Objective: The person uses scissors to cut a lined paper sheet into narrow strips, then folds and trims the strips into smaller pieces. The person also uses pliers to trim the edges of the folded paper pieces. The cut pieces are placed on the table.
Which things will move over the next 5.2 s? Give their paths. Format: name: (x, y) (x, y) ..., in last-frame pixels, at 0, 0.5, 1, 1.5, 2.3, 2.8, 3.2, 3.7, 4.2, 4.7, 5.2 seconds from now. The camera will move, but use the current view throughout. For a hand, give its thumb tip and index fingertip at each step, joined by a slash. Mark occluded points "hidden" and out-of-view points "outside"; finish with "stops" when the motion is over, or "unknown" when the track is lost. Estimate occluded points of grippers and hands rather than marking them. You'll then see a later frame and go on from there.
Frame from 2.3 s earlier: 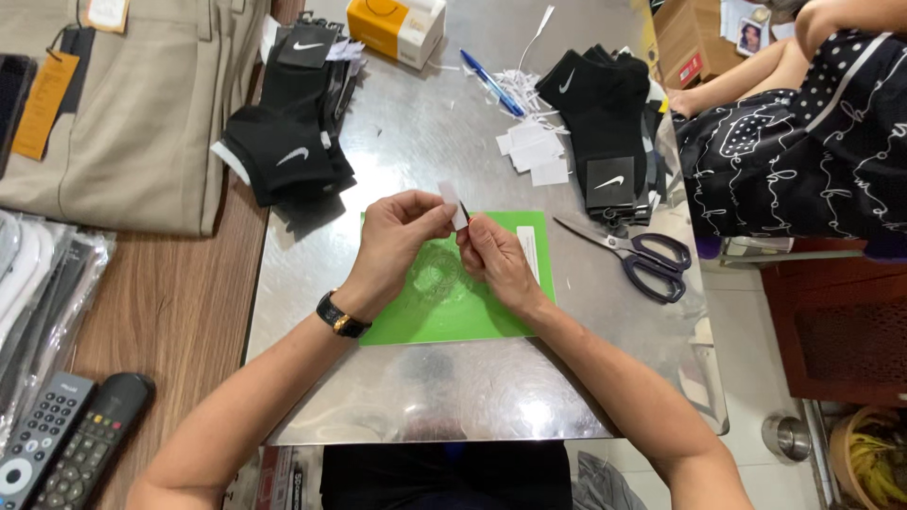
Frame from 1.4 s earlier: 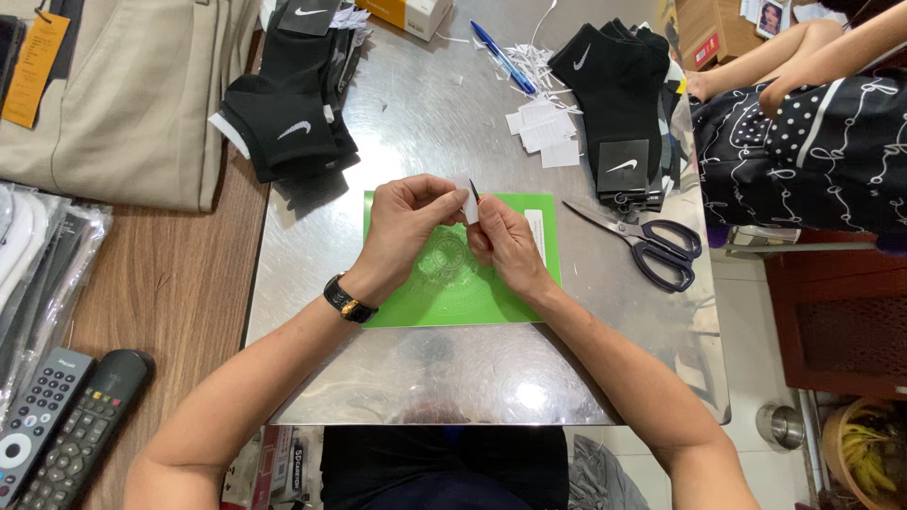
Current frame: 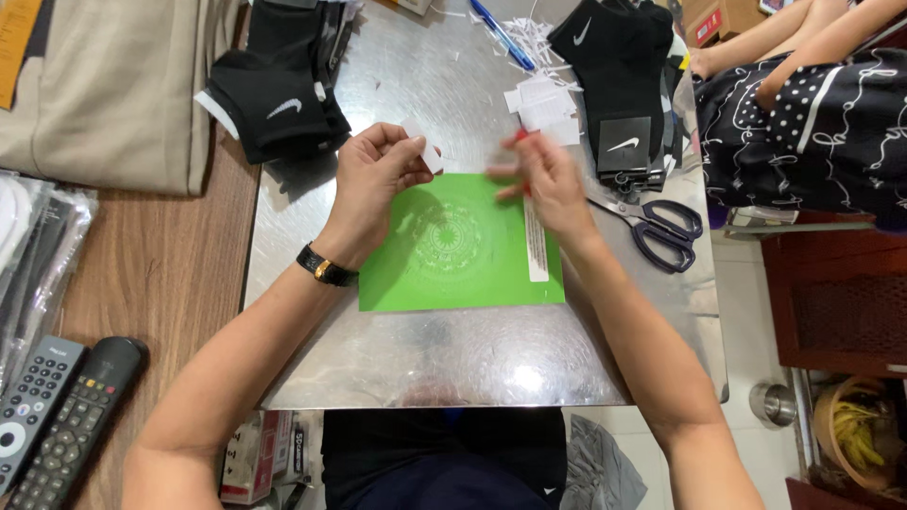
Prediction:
small white paper strip: (427, 153) (415, 164) (449, 155) (455, 184) (455, 189) (451, 191) (434, 151) (454, 166) stops
red-handled thread snips: (524, 160) (483, 224) (492, 183) (489, 189) (486, 188) (489, 190) (501, 194) (486, 207) (486, 201) (486, 199) (526, 170)
left hand: (419, 137)/(418, 144) (411, 147)/(411, 158) (443, 150)/(452, 148) (456, 176)/(464, 173) (459, 181)/(467, 178) (458, 179)/(465, 175) (438, 147)/(435, 149) (441, 166)/(437, 167) (449, 173)/(443, 179) (448, 174)/(445, 179) (451, 167)/(448, 164)
right hand: (512, 150)/(506, 146) (464, 244)/(455, 232) (497, 177)/(475, 191) (497, 179)/(477, 201) (494, 182)/(478, 204) (499, 175)/(480, 200) (513, 170)/(485, 192) (495, 184)/(470, 204) (499, 182)/(471, 202) (498, 181)/(473, 203) (514, 169)/(490, 175)

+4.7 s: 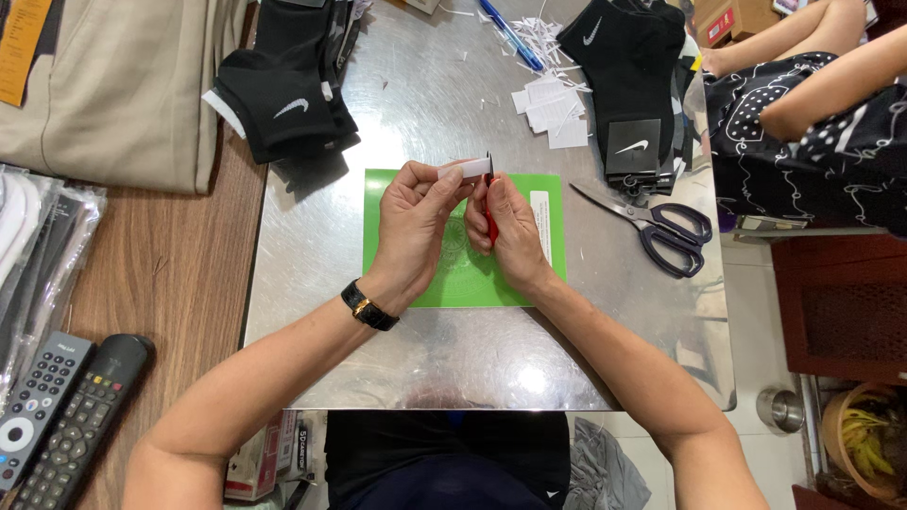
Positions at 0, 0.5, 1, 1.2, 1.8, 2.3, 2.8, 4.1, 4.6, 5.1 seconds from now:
small white paper strip: (465, 169) (461, 172) (466, 170) (464, 166) (473, 175) (474, 175) (475, 176) (474, 183) (472, 187) (465, 193)
red-handled thread snips: (490, 200) (532, 171) (511, 188) (503, 196) (489, 200) stops
left hand: (453, 175)/(450, 180) (455, 167)/(453, 164) (460, 171)/(462, 166) (455, 166)/(461, 164) (465, 173)/(472, 171) (468, 175)/(473, 169) (468, 174)/(474, 171) (466, 178)/(473, 178) (464, 179)/(470, 181) (462, 185)/(465, 184)
right hand: (503, 182)/(477, 204) (520, 170)/(495, 175) (496, 181)/(479, 198) (521, 173)/(483, 197) (502, 183)/(469, 206) (502, 183)/(472, 208) (504, 183)/(475, 210) (504, 184)/(476, 213) (504, 183)/(483, 217) (500, 183)/(483, 220)

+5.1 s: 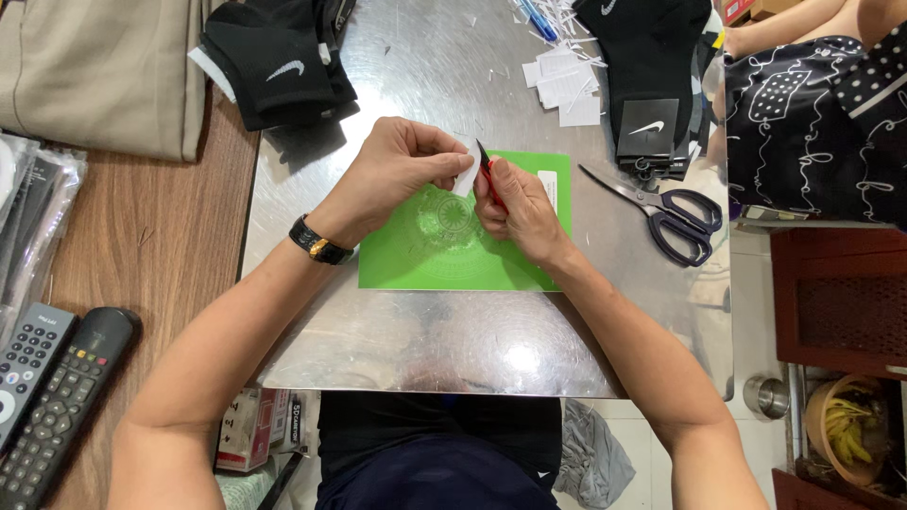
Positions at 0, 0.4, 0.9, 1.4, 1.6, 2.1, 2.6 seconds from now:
small white paper strip: (468, 170) (461, 173) (447, 155) (458, 142) (464, 145) (480, 168) (475, 171)
red-handled thread snips: (489, 177) (484, 175) (513, 168) (514, 167) (503, 159) (520, 164) (526, 151)
left hand: (464, 161)/(468, 160) (460, 165)/(461, 164) (446, 140)/(448, 141) (452, 135)/(451, 125) (457, 142)/(456, 127) (477, 171)/(483, 164) (477, 170)/(483, 148)
right hand: (505, 161)/(485, 199) (501, 160)/(483, 201) (526, 137)/(496, 176) (531, 140)/(490, 167) (503, 159)/(481, 171) (515, 150)/(496, 185) (506, 149)/(491, 168)

